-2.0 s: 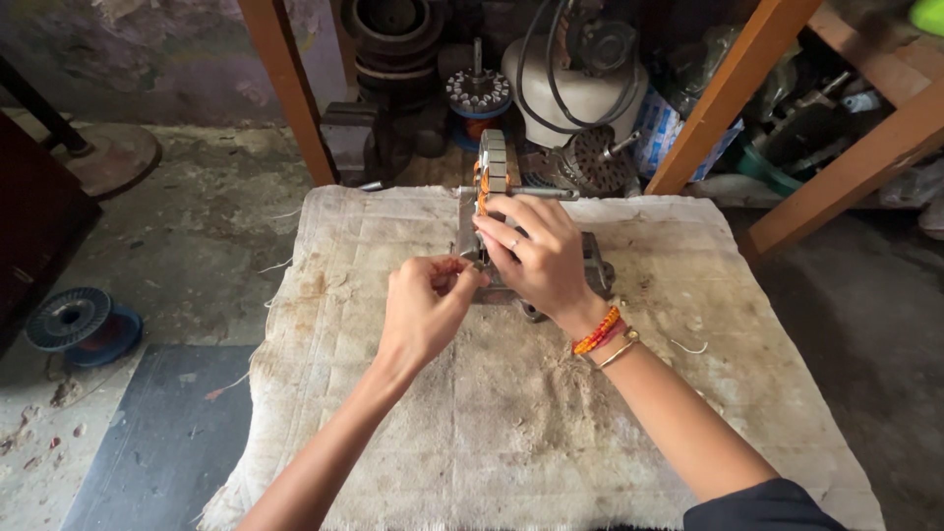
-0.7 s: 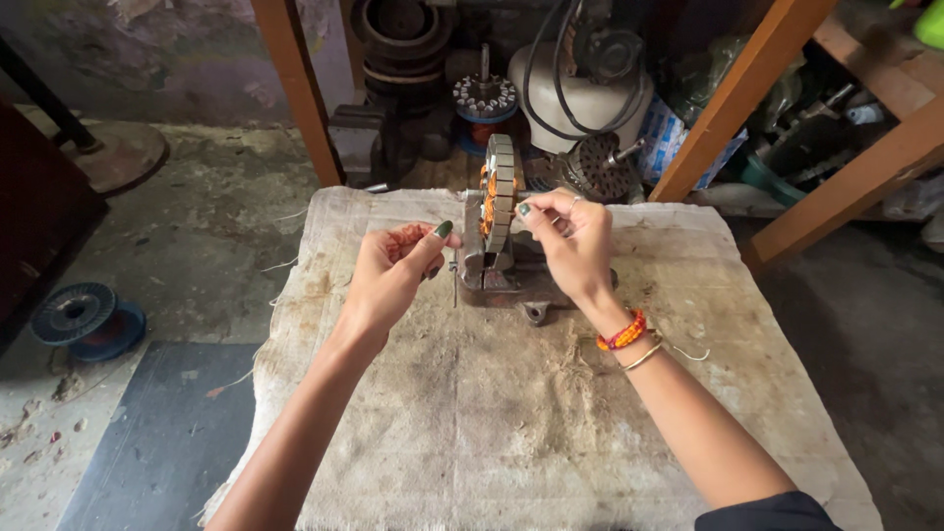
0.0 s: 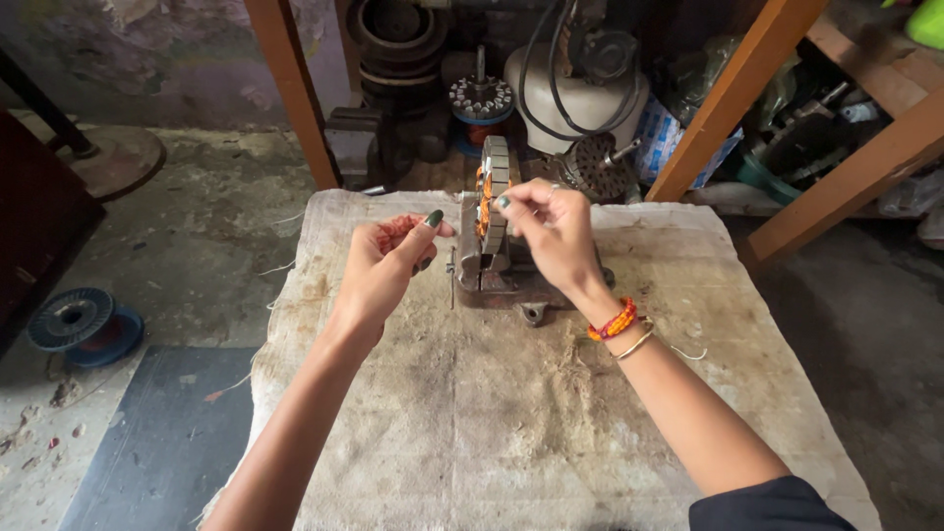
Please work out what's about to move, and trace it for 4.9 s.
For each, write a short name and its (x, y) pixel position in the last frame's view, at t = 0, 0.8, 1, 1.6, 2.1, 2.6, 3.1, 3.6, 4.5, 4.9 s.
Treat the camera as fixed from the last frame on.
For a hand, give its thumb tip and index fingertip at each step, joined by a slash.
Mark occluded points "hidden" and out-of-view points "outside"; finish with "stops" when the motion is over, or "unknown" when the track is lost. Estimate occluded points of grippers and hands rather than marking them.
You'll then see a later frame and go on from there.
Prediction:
thin copper wire: (472, 211) (488, 195) (488, 190) (464, 191) (458, 252) (461, 263) (464, 263) (465, 265) (493, 194) (500, 189)
left hand: (433, 223)/(450, 237) (447, 212)/(459, 217) (455, 193)/(461, 196) (414, 211)/(421, 214) (432, 291)/(435, 292) (438, 307)/(437, 306) (440, 305)/(439, 305) (442, 305)/(440, 304) (473, 183)/(476, 171) (483, 189)/(485, 177)
right hand: (502, 204)/(497, 208) (540, 192)/(537, 191) (535, 194)/(532, 194) (524, 182)/(518, 179) (520, 224)/(528, 166) (511, 235)/(520, 175) (530, 221)/(523, 164) (547, 185)/(520, 171) (538, 203)/(527, 196) (534, 196)/(526, 191)

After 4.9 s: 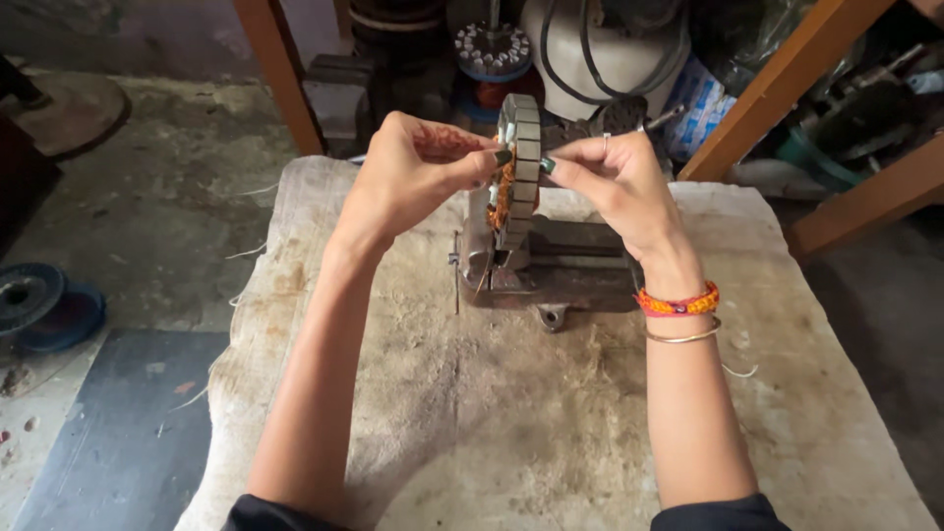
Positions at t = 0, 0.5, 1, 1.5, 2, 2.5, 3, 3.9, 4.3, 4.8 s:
thin copper wire: (513, 161) (514, 163) (517, 154) (522, 145) (527, 142) (529, 183) (523, 190) (489, 146) (494, 125) (498, 130)
left hand: (494, 161)/(495, 146) (494, 165)/(497, 148) (493, 157)/(498, 147) (508, 156)/(500, 164) (512, 159)/(503, 166) (509, 236)/(495, 208) (492, 233)/(489, 218) (439, 158)/(443, 168) (443, 125)/(446, 138) (457, 128)/(459, 142)
right hand: (553, 170)/(543, 163) (549, 170)/(540, 166) (566, 156)/(558, 140) (548, 155)/(545, 143) (549, 149)/(545, 139) (573, 147)/(566, 136) (560, 158)/(546, 143) (547, 151)/(536, 141) (555, 132)/(547, 123) (558, 145)/(552, 141)

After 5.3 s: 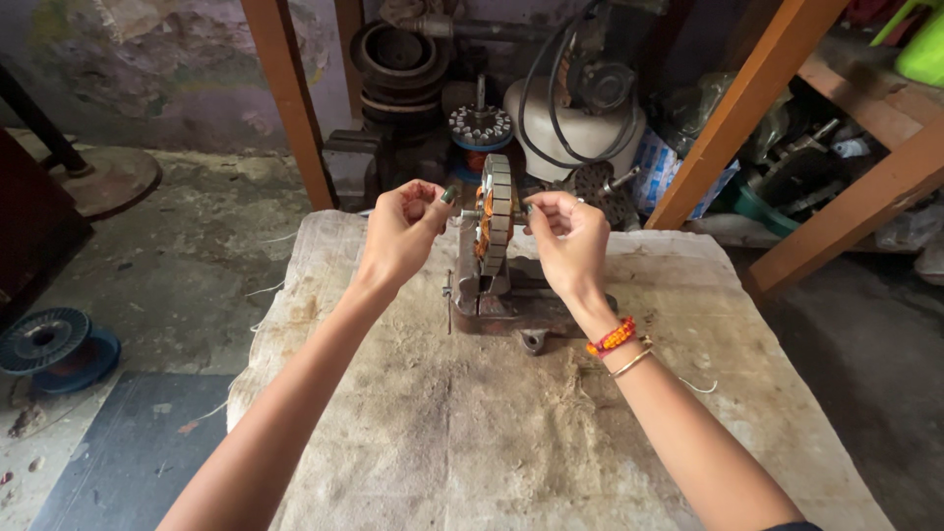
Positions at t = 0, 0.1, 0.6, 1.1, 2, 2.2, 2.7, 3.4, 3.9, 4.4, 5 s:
thin copper wire: (481, 196) (479, 199) (461, 235) (485, 290) (476, 190) (475, 194) (468, 200) (462, 311) (486, 234) (471, 228) (484, 188)
left hand: (447, 196)/(447, 207) (441, 201)/(439, 209) (418, 280)/(421, 281) (474, 331)/(473, 329) (445, 201)/(450, 193) (440, 201)/(444, 194) (434, 216)/(436, 209) (451, 357)/(460, 354) (414, 273)/(433, 276) (390, 248)/(416, 251) (418, 191)/(437, 193)
right hand: (533, 208)/(525, 203) (527, 205)/(519, 200) (540, 211)/(532, 198) (505, 260)/(500, 252) (527, 209)/(519, 211) (530, 208)/(524, 211) (521, 209)/(515, 208) (486, 294)/(470, 279) (544, 216)/(528, 214) (533, 218)/(516, 214) (548, 197)/(535, 197)

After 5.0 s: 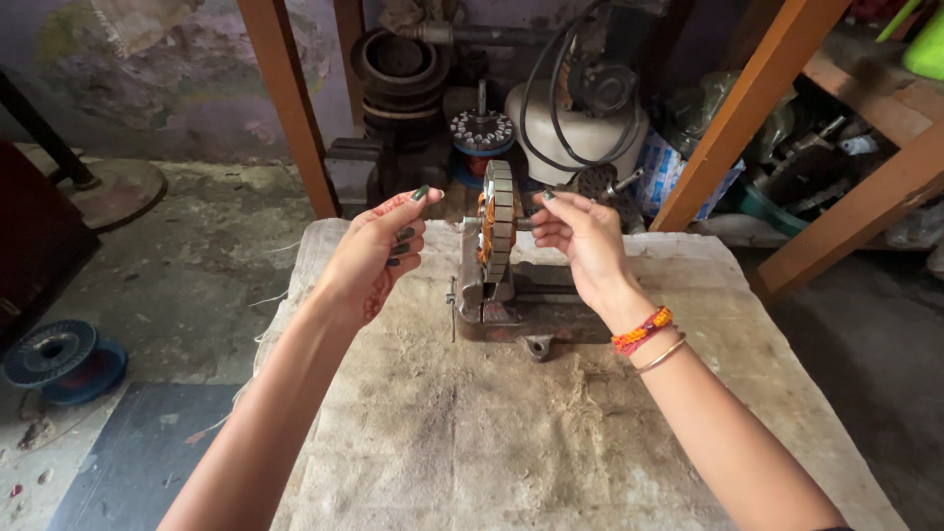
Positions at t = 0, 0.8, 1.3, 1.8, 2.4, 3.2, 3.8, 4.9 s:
thin copper wire: (487, 193) (464, 257) (502, 285) (500, 218) (482, 198) (480, 191) (484, 276) (502, 195)
left hand: (421, 198)/(439, 199) (416, 347)/(409, 354) (473, 351)/(494, 354) (453, 230)/(466, 240) (442, 201)/(461, 205) (432, 187)/(448, 189) (446, 334)/(435, 346) (465, 201)/(479, 206)
right hand: (551, 200)/(538, 201) (521, 251)/(505, 242) (527, 245)/(517, 238) (541, 209)/(533, 204) (541, 211)/(528, 204) (532, 211)/(520, 202) (525, 238)/(514, 229) (539, 202)/(529, 194)

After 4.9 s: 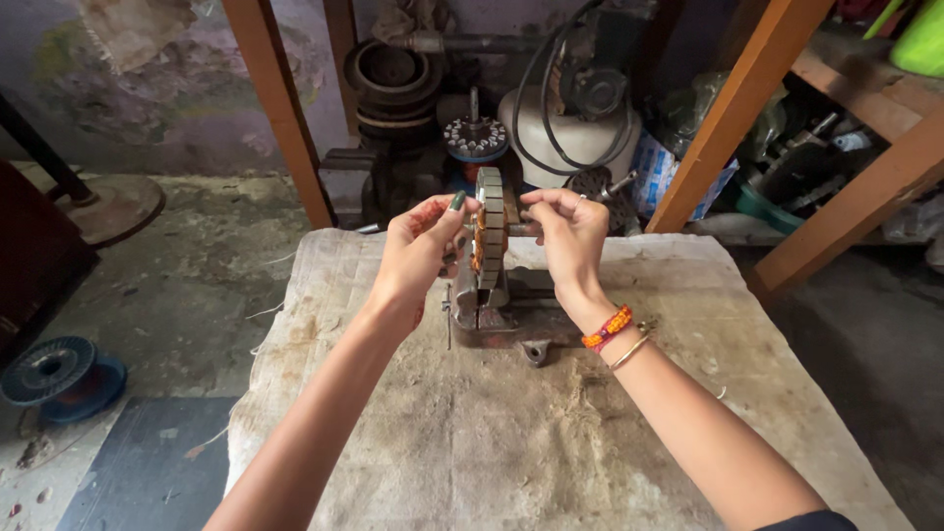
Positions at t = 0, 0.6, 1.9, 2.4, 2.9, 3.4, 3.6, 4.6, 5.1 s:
thin copper wire: (497, 201) (474, 256) (469, 217) (431, 203) (461, 313) (475, 313) (482, 348) (467, 245) (474, 226)
left hand: (460, 207)/(474, 212) (455, 298)/(462, 308) (378, 230)/(402, 252) (344, 219)/(357, 226) (417, 410)/(432, 425) (441, 378)/(440, 381) (468, 309)/(463, 272) (398, 239)/(423, 270) (413, 224)/(442, 249)
right hand: (535, 206)/(524, 199) (524, 228)/(520, 210) (552, 218)/(539, 218) (541, 212)/(532, 214) (530, 243)/(519, 232) (485, 290)/(480, 280) (491, 288)/(490, 277) (510, 261)/(508, 250) (519, 226)/(516, 214)

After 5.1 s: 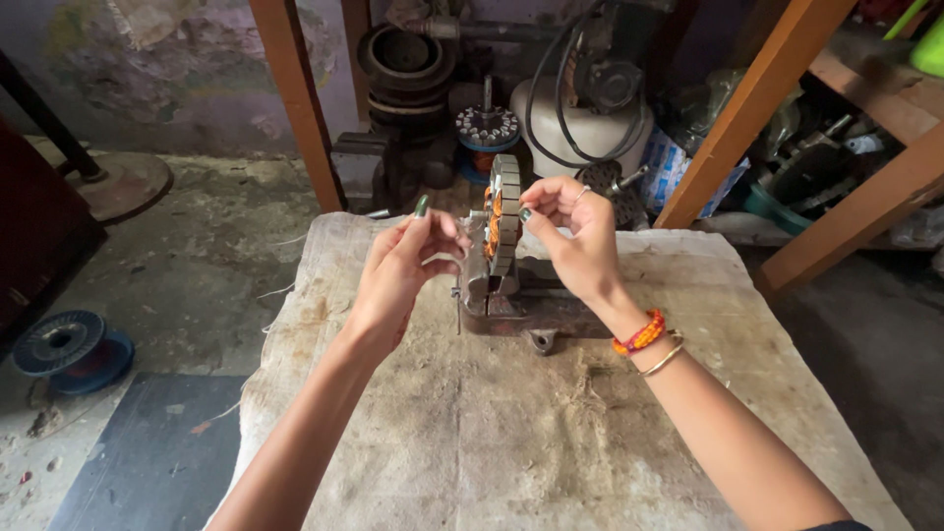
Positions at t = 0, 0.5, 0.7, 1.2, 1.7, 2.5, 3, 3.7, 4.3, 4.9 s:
thin copper wire: (484, 215) (506, 184) (503, 190) (494, 190) (485, 201) (473, 191) (470, 212) (486, 263) (513, 214) (507, 190)
left hand: (423, 210)/(452, 237) (460, 171)/(485, 184) (454, 183)/(480, 186) (447, 191)/(470, 190) (437, 201)/(457, 202) (434, 193)/(453, 199) (424, 239)/(444, 238) (457, 323)/(472, 281) (463, 214)/(486, 214) (455, 180)/(479, 176)
right hand: (528, 217)/(526, 205) (541, 199)/(534, 190) (530, 206)/(523, 198) (532, 201)/(525, 189) (533, 202)/(528, 190) (533, 201)/(527, 191) (536, 200)/(530, 190) (499, 246)/(499, 239) (547, 211)/(542, 217) (542, 198)/(536, 203)

